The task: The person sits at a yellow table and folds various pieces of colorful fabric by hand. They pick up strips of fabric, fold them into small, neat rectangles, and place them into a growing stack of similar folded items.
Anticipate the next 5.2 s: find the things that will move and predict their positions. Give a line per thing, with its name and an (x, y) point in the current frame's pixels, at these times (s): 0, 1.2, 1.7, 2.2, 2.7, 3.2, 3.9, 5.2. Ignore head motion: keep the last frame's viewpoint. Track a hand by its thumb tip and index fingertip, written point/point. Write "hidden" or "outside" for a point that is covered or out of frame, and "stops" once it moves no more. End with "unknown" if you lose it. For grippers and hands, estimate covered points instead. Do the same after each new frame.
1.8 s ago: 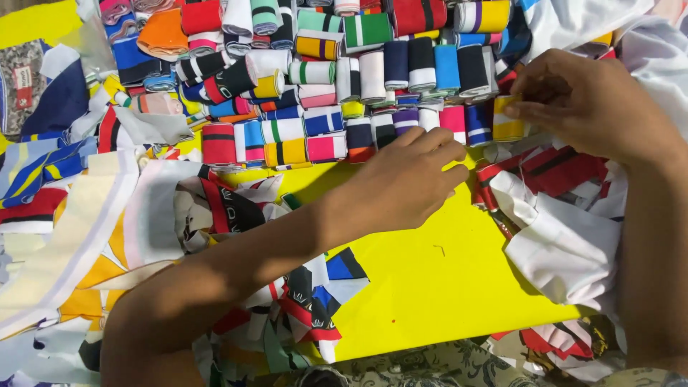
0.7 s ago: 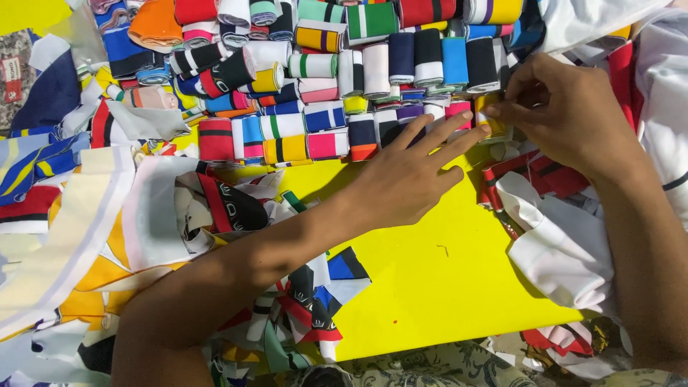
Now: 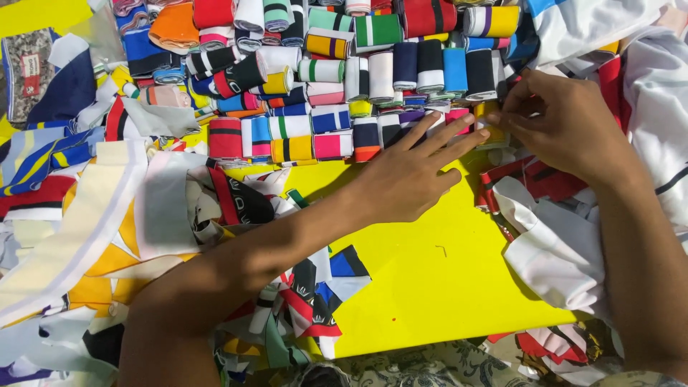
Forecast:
green and lime fabric strip: (297, 199) hidden hidden hidden hidden hidden (369, 232) (325, 222)
left hand: (438, 187)/(437, 182) (325, 250)/(319, 238) (323, 242)/(316, 240) (321, 247)/(312, 245) (301, 246)/(327, 230) (328, 227)/(341, 220) (332, 250)/(323, 243) (253, 224)/(272, 238)
right hand: (498, 119)/(510, 111) (554, 196)/(564, 191) (564, 204)/(545, 196) (577, 214)/(553, 204) (563, 239)/(552, 223) (333, 244)/(326, 238) (414, 208)/(395, 209) (375, 226)/(380, 242)

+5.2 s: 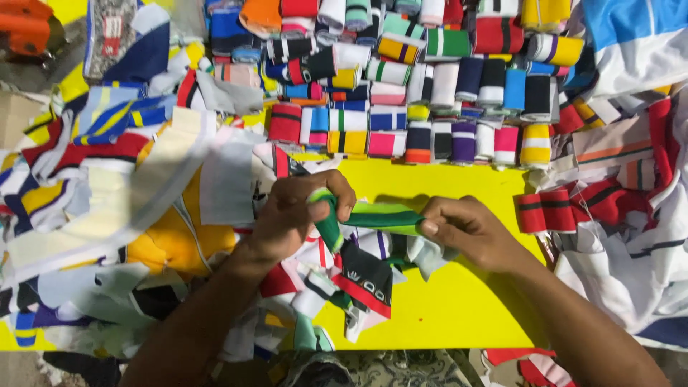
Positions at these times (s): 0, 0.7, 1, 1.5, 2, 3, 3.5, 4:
green and lime fabric strip: (371, 218) (406, 225) (415, 239) (408, 235) (408, 232) (427, 222) (448, 210) (446, 237)
left hand: (326, 206)/(334, 223) (393, 213)/(378, 231) (401, 217)/(378, 228) (384, 213)/(368, 219) (406, 230)/(392, 239) (415, 243)/(422, 184) (406, 239)/(396, 213) (417, 291)/(397, 299)
right hand: (426, 227)/(427, 244) (440, 225)/(428, 213) (457, 266)/(454, 252) (484, 257)/(472, 258) (422, 232)/(433, 237) (450, 224)/(456, 208) (530, 183)/(543, 182) (507, 185)/(509, 176)

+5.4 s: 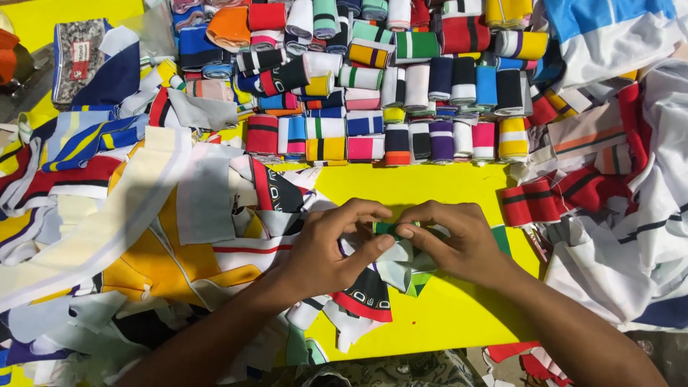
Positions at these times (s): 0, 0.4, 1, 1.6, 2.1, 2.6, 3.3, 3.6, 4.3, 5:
green and lime fabric strip: (391, 239) (391, 239) (393, 238) (389, 238) (390, 236) (386, 227) (390, 227) (385, 224) stops
left hand: (387, 244)/(390, 217) (380, 232)/(388, 221) (382, 233)/(389, 228) (376, 231)/(385, 232) (382, 235)/(388, 228) (372, 222)/(382, 218) (374, 224)/(384, 214) (381, 226)/(384, 212) (381, 226)/(388, 210) (373, 222)/(380, 204)
right hand: (404, 231)/(394, 222) (407, 227)/(395, 223) (399, 229)/(392, 221) (399, 227)/(391, 226) (402, 228)/(390, 222) (405, 223)/(393, 213) (395, 230)/(391, 203) stops

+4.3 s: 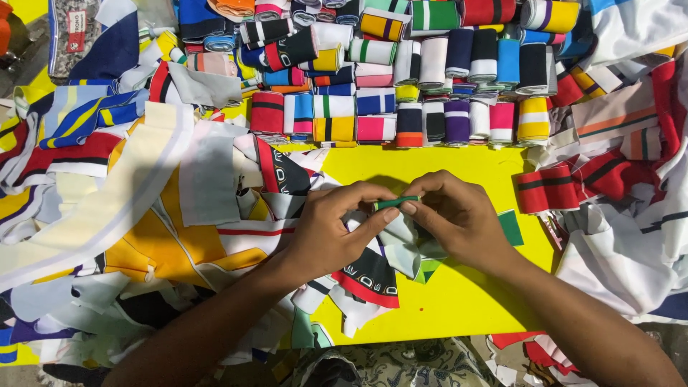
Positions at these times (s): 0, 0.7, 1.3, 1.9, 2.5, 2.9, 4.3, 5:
left hand: (392, 212)/(399, 195) (384, 207)/(391, 188) (364, 196)/(381, 187) (386, 207)/(384, 181) (387, 209)/(390, 194) (391, 212)/(392, 194) (384, 203)/(390, 187) (381, 210)/(391, 196)

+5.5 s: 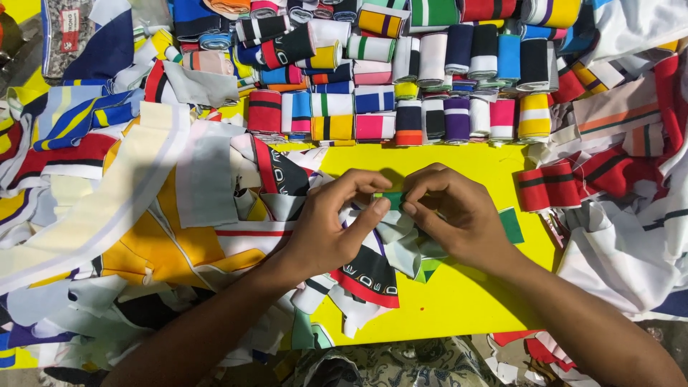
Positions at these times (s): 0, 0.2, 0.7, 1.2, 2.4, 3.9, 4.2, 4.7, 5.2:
left hand: (385, 206)/(389, 186) (381, 204)/(385, 192) (391, 217)/(393, 196) (382, 217)/(390, 196) (389, 222)/(393, 204) (388, 217)/(391, 194) (392, 225)/(395, 197) (360, 201)/(388, 192) (387, 223)/(395, 203)
right hand: (410, 212)/(405, 197) (411, 211)/(406, 194) (411, 207)/(401, 193) (415, 214)/(406, 196) (408, 212)/(398, 197) (408, 212)/(398, 173) (414, 211)/(403, 194) (422, 206)/(401, 204) (408, 221)/(399, 189)

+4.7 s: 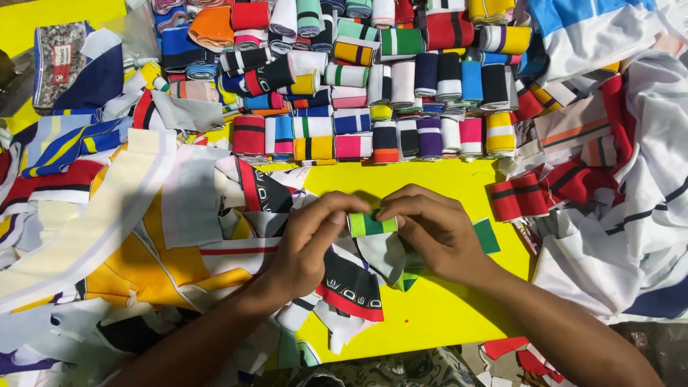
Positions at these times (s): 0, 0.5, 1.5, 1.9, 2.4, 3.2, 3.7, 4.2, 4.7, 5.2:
green and lime fabric strip: (373, 225) (375, 224) (369, 221) (374, 221) (376, 220) (371, 220) (382, 219) (372, 212) (371, 215) (376, 211)
left hand: (339, 214)/(365, 205) (365, 234)/(372, 215) (350, 226)/(363, 207) (365, 236)/(369, 206) (368, 230)/(372, 215) (360, 231)/(363, 212) (338, 212)/(359, 191) (361, 226)/(363, 202) (369, 230)/(363, 185) (362, 222)/(362, 203)
right hand: (398, 217)/(378, 215) (386, 232)/(376, 202) (409, 217)/(379, 208) (392, 224)/(376, 212) (392, 226)/(378, 212) (389, 229)/(376, 211) (407, 220)/(389, 208) (389, 218)/(374, 196) stops

